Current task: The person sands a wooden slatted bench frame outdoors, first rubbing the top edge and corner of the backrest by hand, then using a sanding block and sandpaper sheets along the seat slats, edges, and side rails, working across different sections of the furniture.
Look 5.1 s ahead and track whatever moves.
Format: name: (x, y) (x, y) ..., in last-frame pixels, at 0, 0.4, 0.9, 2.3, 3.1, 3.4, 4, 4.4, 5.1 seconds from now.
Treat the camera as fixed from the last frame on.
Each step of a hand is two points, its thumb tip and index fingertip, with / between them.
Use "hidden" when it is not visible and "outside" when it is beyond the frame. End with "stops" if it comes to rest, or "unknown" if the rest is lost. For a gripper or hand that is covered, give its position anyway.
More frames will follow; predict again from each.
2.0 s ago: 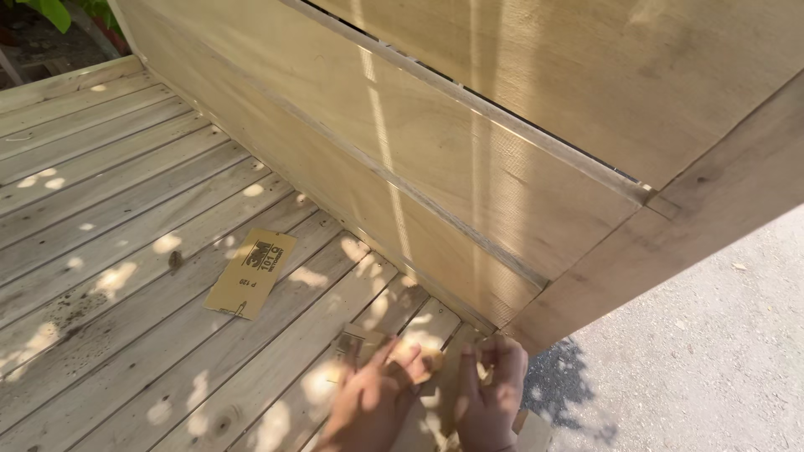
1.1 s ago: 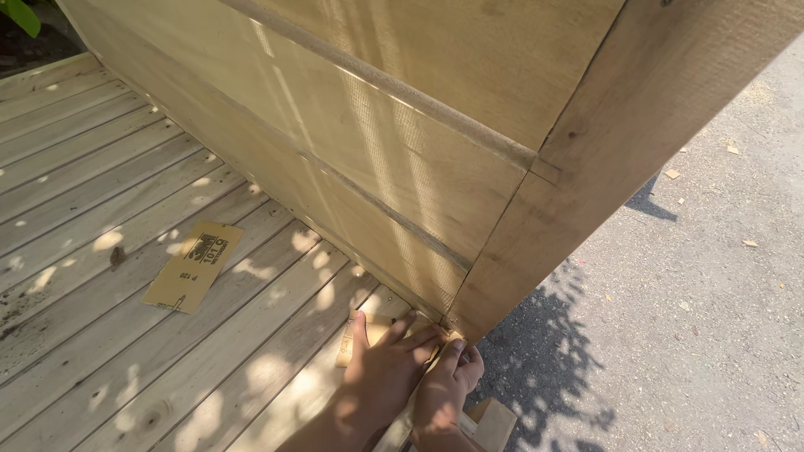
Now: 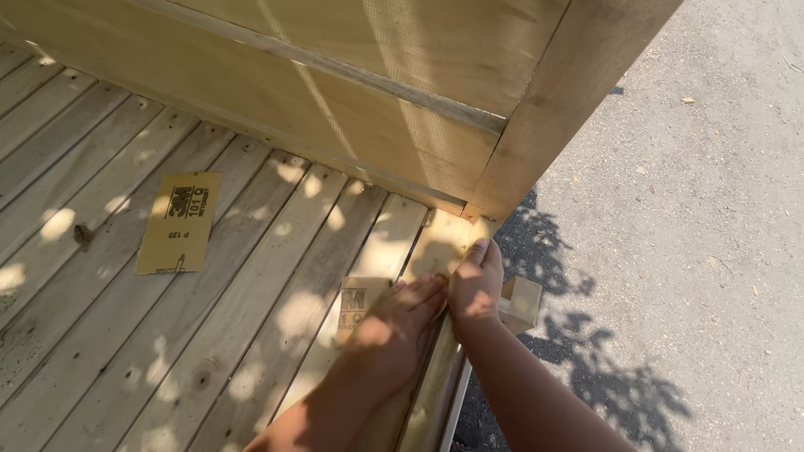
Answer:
worn, folded tan sandpaper with black grit side: (364, 308) (395, 256) (387, 281) (346, 330) (380, 254) (363, 317) (369, 319) (390, 288) (369, 356)
left hand: (418, 316)/(440, 288) (456, 258)/(463, 241) (456, 283)/(463, 262) (411, 327)/(424, 292) (451, 251)/(453, 223) (437, 332)/(442, 298) (445, 335)/(459, 308) (457, 318)/(472, 285) (447, 378)/(463, 349)
right hand: (483, 240)/(474, 241) (484, 240)/(467, 232) (493, 239)/(483, 230) (493, 238)/(479, 238) (497, 236)/(489, 231) (495, 228)/(480, 225) (503, 234)/(486, 233) (506, 236)/(489, 235) (519, 237)/(509, 238)

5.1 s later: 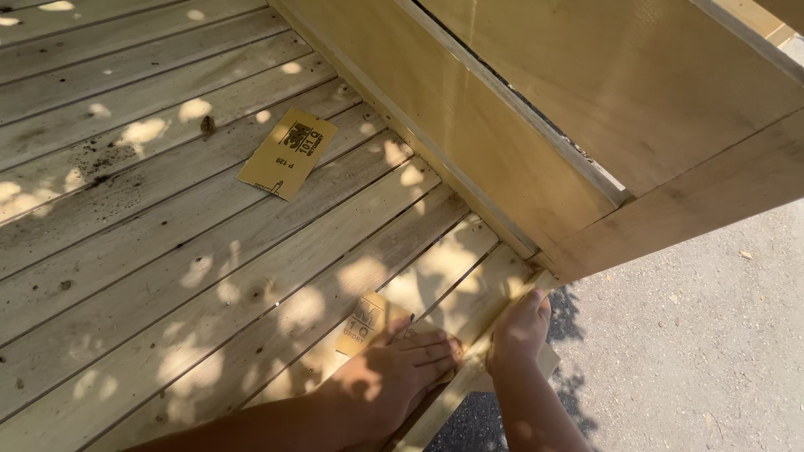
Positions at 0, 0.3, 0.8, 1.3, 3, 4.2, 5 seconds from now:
worn, folded tan sandpaper with black grit side: (372, 325) (459, 253) (411, 309) (361, 356) (470, 286) (317, 435) (338, 414)
left hand: (427, 374)/(450, 358) (514, 297)/(521, 286) (457, 353)/(488, 336) (436, 423)/(459, 382) (523, 317)/(535, 318) outside/(411, 444) outside/(430, 432)
right hand: (539, 292)/(528, 290) (544, 290)/(527, 286) (547, 301)/(546, 302) (549, 305)/(544, 303) (549, 320)/(538, 308) (545, 320)/(541, 310) (546, 321)/(546, 309)

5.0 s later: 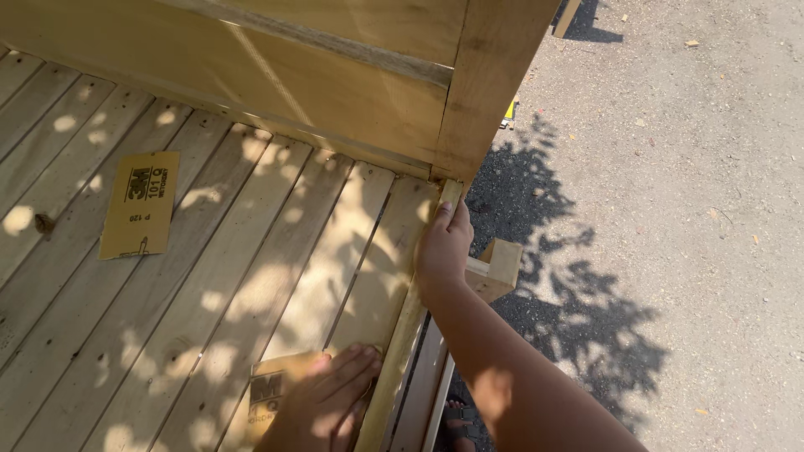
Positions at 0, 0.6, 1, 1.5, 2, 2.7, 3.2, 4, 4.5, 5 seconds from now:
worn, folded tan sandpaper with black grit side: (281, 388) (272, 412) (358, 221) (270, 422) (343, 258) (366, 210) (348, 276) (357, 236) (257, 402) (308, 317)
left hand: (362, 394)/(380, 359) (357, 410)/(369, 374) (420, 230)/(430, 206) (368, 409)/(378, 381) (411, 273)/(417, 241) (426, 220)/(431, 202) (410, 287)/(421, 266) (417, 243)/(425, 227) (351, 367)/(365, 345) (377, 315)/(390, 292)
right hand: (448, 206)/(452, 195) (448, 206)/(444, 199) (450, 204)/(437, 207) (455, 198)/(448, 194) (458, 191)/(450, 193) (461, 191)/(453, 185) (463, 194)/(456, 185) (458, 198)/(445, 191) (452, 202)/(447, 196) (453, 203)/(454, 196)

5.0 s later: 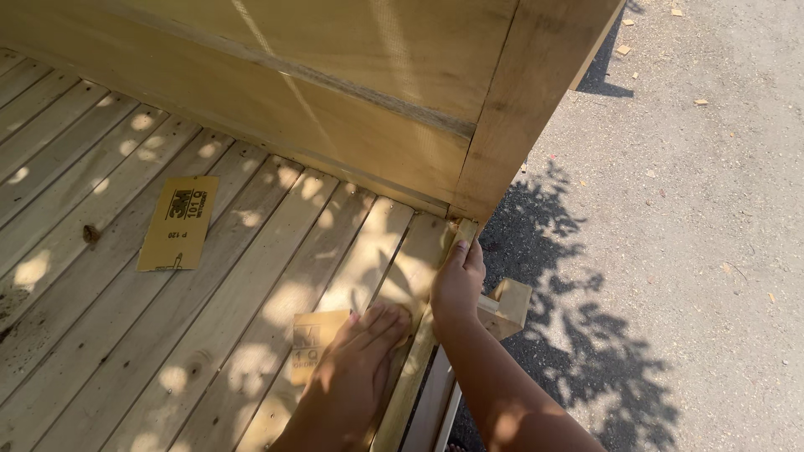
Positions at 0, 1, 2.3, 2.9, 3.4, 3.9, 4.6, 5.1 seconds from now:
worn, folded tan sandpaper with black grit side: (320, 343) (312, 340) (396, 231) (345, 420) outside (447, 313) (438, 347) (500, 213)
left hand: (386, 345)/(400, 324) (260, 311)/(290, 303) (242, 331)/(230, 307) outside/(359, 450) outside/(355, 424) (464, 358)/(464, 300) (444, 335)/(426, 309) (512, 221)/(484, 219)
right hand: (464, 243)/(464, 236) (318, 399)/(326, 339) (377, 281)/(396, 244) outside outside (475, 343)/(458, 353) (463, 343)/(459, 350) (518, 229)/(508, 229)

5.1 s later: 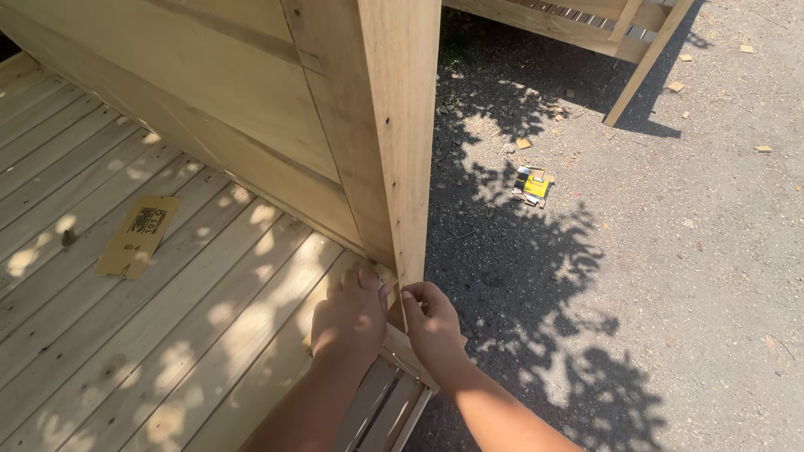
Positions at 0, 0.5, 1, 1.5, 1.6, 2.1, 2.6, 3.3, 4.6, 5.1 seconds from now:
worn, folded tan sandpaper with black grit side: (379, 279) outside outside (292, 333) (282, 349) outside (296, 328) outside (227, 409) (210, 427)
left hand: (387, 289)/(364, 282) outside outside (359, 268)/(354, 281) (345, 287)/(339, 297) outside (358, 270)/(350, 280) outside (317, 332)/(301, 336) (302, 354)/(289, 353)
right hand: (404, 296)/(402, 293) (294, 425)/(311, 390) (294, 428)/(308, 399) (385, 333)/(382, 323) (375, 335)/(373, 326) (298, 389)/(292, 395) (396, 335)/(386, 342) (312, 367)/(305, 371) (353, 338)/(346, 347) (357, 338)/(350, 347)

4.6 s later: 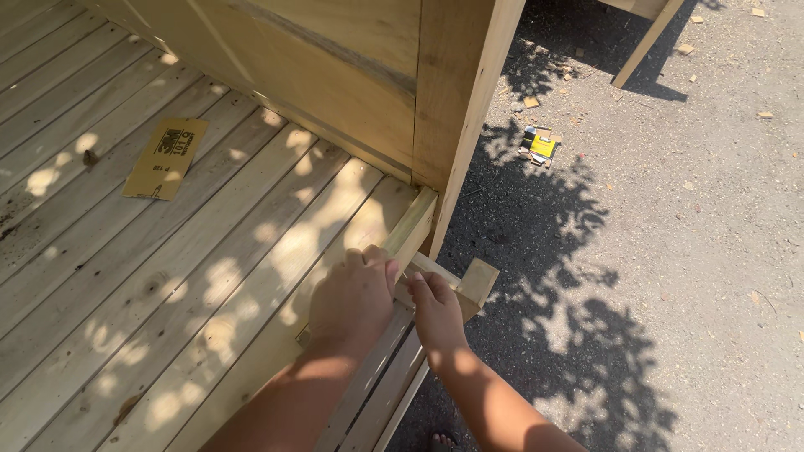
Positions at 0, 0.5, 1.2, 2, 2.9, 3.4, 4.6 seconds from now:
worn, folded tan sandpaper with black grit side: (305, 336) (288, 354) (334, 293) hidden hidden (349, 267) (363, 245)
left hand: (392, 263)/(372, 268) (376, 285)/(359, 285) (412, 235)/(396, 235) (325, 351)/(311, 341) (301, 384)/(286, 363) (424, 208)/(406, 215) (436, 186)/(415, 189)
right hand: (416, 275)/(406, 284) (422, 274)/(412, 284) (443, 260)/(424, 274) (398, 282)/(377, 296) (390, 292)/(370, 304) (455, 266)/(435, 277) (452, 253)/(431, 267)

